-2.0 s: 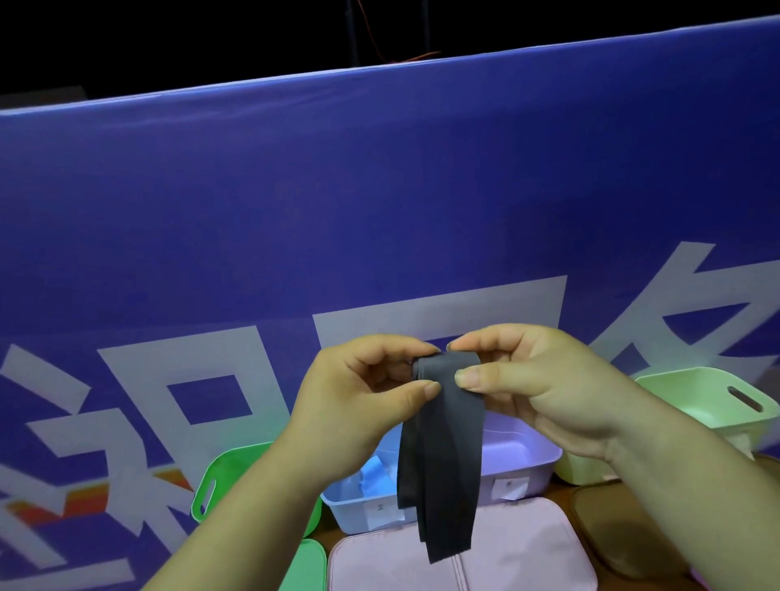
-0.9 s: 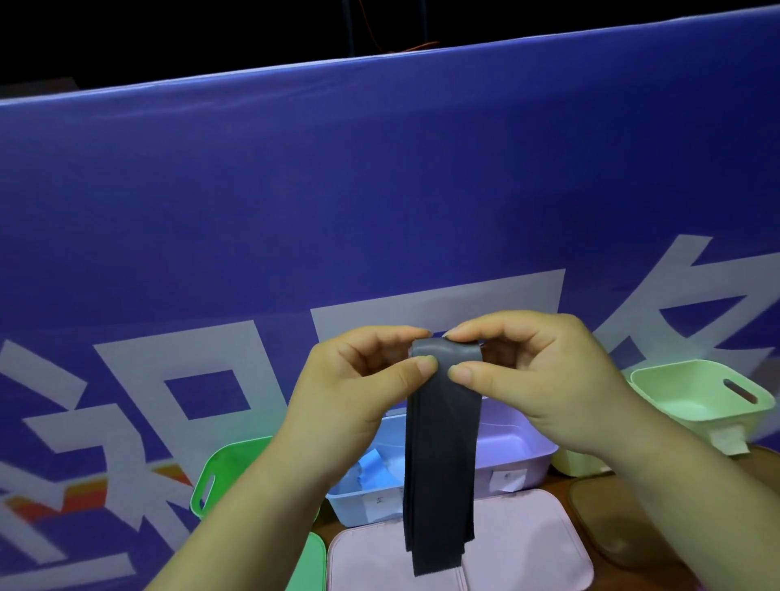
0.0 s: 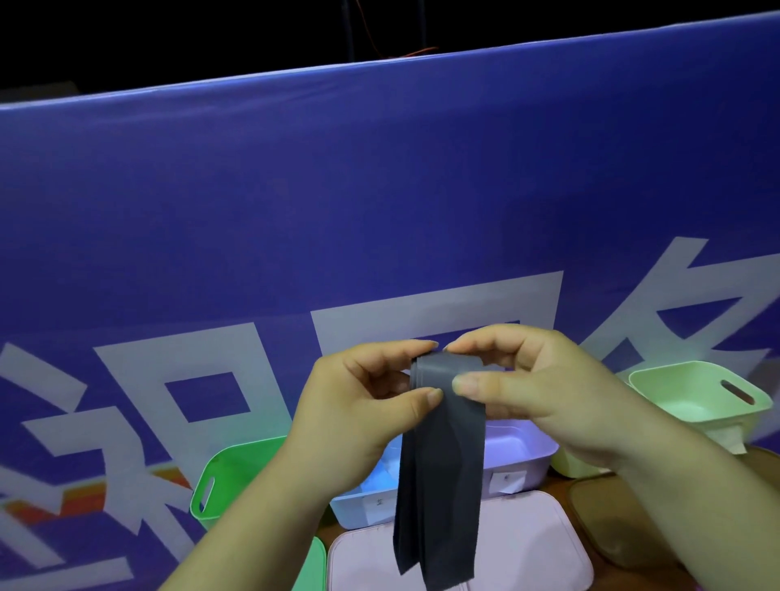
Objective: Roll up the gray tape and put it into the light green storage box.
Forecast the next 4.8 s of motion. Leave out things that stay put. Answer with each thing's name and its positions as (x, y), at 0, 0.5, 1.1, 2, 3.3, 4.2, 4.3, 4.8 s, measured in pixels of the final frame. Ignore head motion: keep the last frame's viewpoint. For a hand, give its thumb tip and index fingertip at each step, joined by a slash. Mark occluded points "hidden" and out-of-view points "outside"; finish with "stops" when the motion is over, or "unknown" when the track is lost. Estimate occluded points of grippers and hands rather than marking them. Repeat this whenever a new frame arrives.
gray tape: (442, 461) (440, 449) (444, 435) (446, 440) (449, 440) (449, 440) (448, 446) (441, 433)
right hand: (459, 384)/(447, 352) (454, 390)/(446, 339) (462, 377)/(449, 334) (471, 364)/(444, 333) (468, 371)/(456, 339) (465, 393)/(458, 333) (462, 397)/(455, 336) (457, 387)/(446, 338)

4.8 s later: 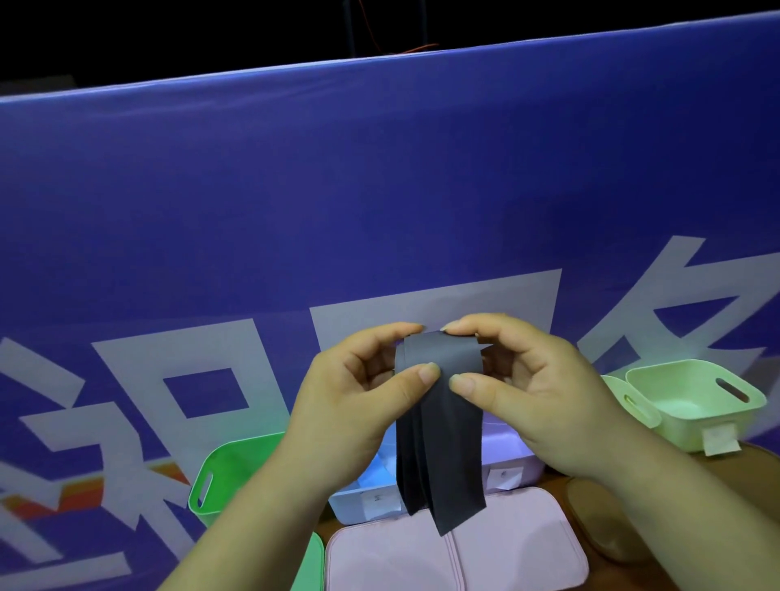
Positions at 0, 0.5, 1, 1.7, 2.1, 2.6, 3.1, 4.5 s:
gray tape: (440, 426) (447, 425) (455, 437) (478, 443) (526, 459) (628, 465) (748, 478) outside
left hand: (427, 378)/(425, 334) (440, 402)/(435, 334) (450, 402)/(439, 344) (473, 388)/(466, 350) (520, 400)/(507, 360) (628, 456)/(615, 378) (741, 475)/(720, 391) outside/(755, 402)
right hand: (456, 381)/(446, 333) (463, 372)/(453, 330) (481, 368)/(455, 340) (490, 416)/(486, 358) (554, 423)/(532, 369) (662, 409)/(618, 374) (771, 406)/(729, 388) outside/(771, 392)

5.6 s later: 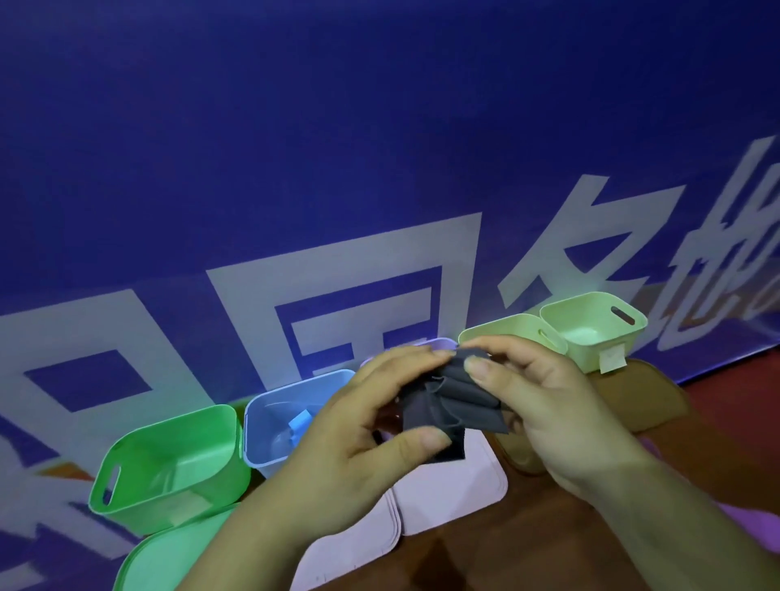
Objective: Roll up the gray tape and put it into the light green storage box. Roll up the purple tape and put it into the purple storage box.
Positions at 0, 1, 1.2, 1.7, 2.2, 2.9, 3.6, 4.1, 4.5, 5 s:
gray tape: (451, 402) (521, 360) (583, 333) (612, 306) (582, 337) stops
purple tape: (610, 500) (610, 500) (610, 500) (610, 500) (610, 500) (610, 500) (636, 523) (634, 506) (623, 504) (609, 521)
left hand: (448, 429)/(448, 355) (517, 329)/(520, 331) (576, 314)/(579, 313) (607, 302)/(612, 297) (581, 337)/(587, 340) (604, 353)/(594, 330) (598, 453)/(588, 433) (593, 432)/(604, 422) (582, 452)/(590, 443) (560, 476)/(574, 470)
right hand: (462, 371)/(458, 352) (536, 362)/(533, 329) (596, 333)/(591, 306) (622, 318)/(626, 297) (613, 330)/(611, 328) (645, 361)/(638, 353) (643, 458)/(634, 445) (647, 465)/(636, 452) (663, 474)/(645, 460) (651, 480)/(637, 464)

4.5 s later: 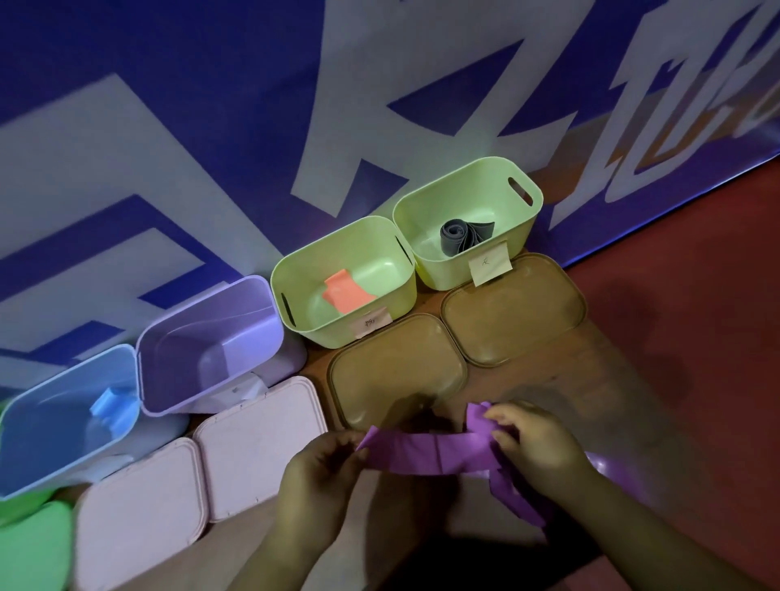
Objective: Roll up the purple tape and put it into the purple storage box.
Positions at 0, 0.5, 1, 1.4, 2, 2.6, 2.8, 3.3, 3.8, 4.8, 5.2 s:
purple tape: (463, 455) (437, 480) (364, 539) (370, 533) (407, 518) (450, 521) (451, 520) (446, 512) (348, 550) (279, 567) (348, 522)
left hand: (365, 456)/(373, 446) (324, 496)/(336, 494) (242, 555)/(249, 557) (238, 564)/(234, 577) (310, 552)/(317, 557) (397, 534)/(406, 529) (402, 533)/(409, 527) (368, 553)/(377, 556) (200, 561)/(209, 563) outside (173, 569)/(225, 555)
right hand: (499, 436)/(485, 417) (472, 457)/(457, 440) (350, 504)/(333, 493) (381, 540)/(375, 514) (438, 541)/(434, 514) (511, 587)/(512, 534) (527, 580)/(513, 538) (511, 581)/(499, 564) (350, 562)/(331, 559) outside outside

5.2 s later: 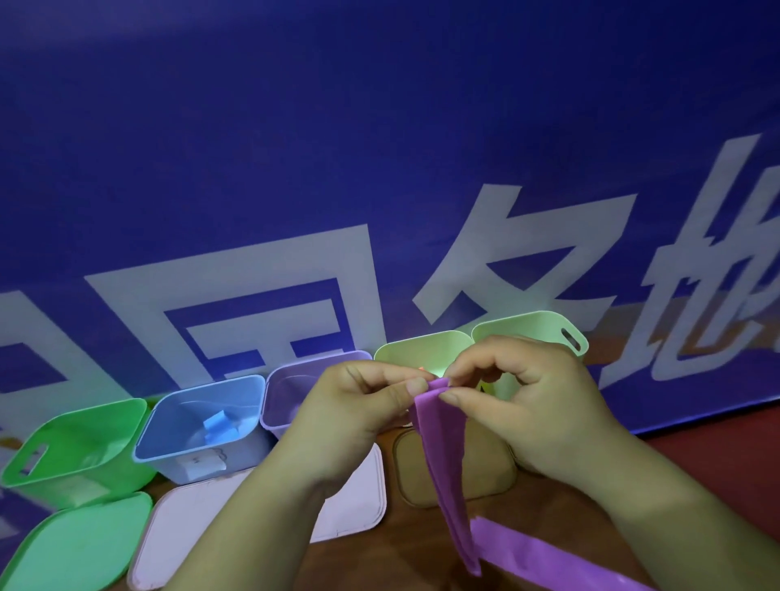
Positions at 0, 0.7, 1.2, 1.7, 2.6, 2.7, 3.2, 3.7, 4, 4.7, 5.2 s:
purple tape: (447, 469) (416, 447) (414, 434) (396, 476) (403, 503) (403, 504) (403, 508) stops
purple tape: (555, 564) (555, 564) (555, 564) (555, 564) (495, 547) (496, 547) (495, 548) (499, 544) (501, 538) (524, 530) (513, 521)
left hand: (421, 383)/(435, 391) (406, 380)/(411, 376) (391, 404)/(390, 391) (396, 449)/(402, 444) (392, 474)/(396, 470) (392, 475)/(397, 472) (389, 481)/(394, 477) stops
right hand: (449, 393)/(446, 382) (424, 385)/(423, 366) (409, 403)/(412, 380) (479, 481)/(474, 466) (488, 529)/(476, 517) (489, 530)/(480, 521) (496, 535)/(487, 526) (494, 530)/(492, 521) (494, 523)/(497, 514) (507, 502)/(500, 490) (514, 508)/(501, 495)

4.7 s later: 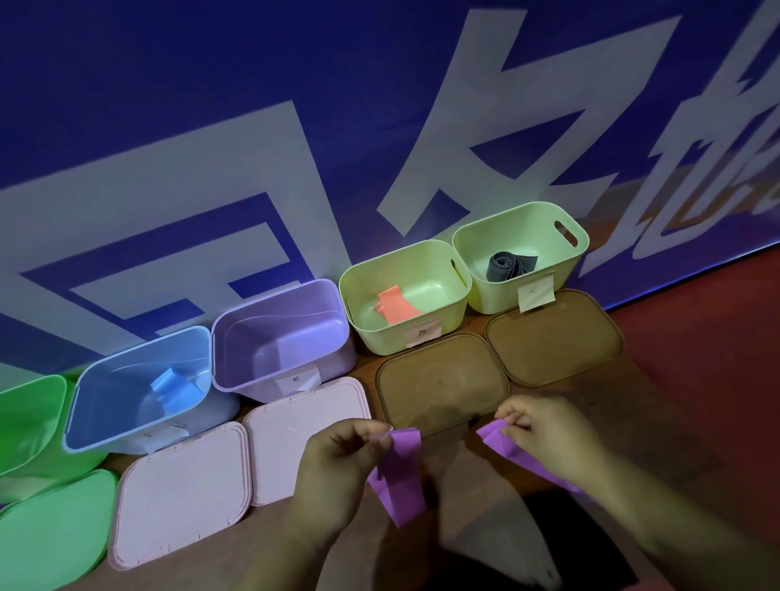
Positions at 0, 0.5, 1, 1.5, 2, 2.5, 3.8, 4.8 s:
purple tape: (400, 475) (401, 480) (401, 468) (401, 464) (391, 467) (386, 457) (384, 459) (355, 446)
purple tape: (528, 461) (514, 452) (519, 454) (528, 454) (513, 452) (460, 465) (414, 452) (408, 435)
left hand: (383, 444)/(389, 437) (383, 448)/(387, 442) (386, 434)/(390, 427) (386, 428)/(390, 421) (373, 429)/(376, 420) (368, 418)/(368, 408) (365, 414)/(367, 396) (335, 419)/(338, 408)
right hand: (508, 435)/(500, 425) (516, 438)/(502, 430) (505, 430)/(496, 424) (498, 417)/(495, 410) (488, 408)/(493, 407) (462, 430)/(455, 424) (407, 400)/(415, 394) (447, 429)/(446, 401)

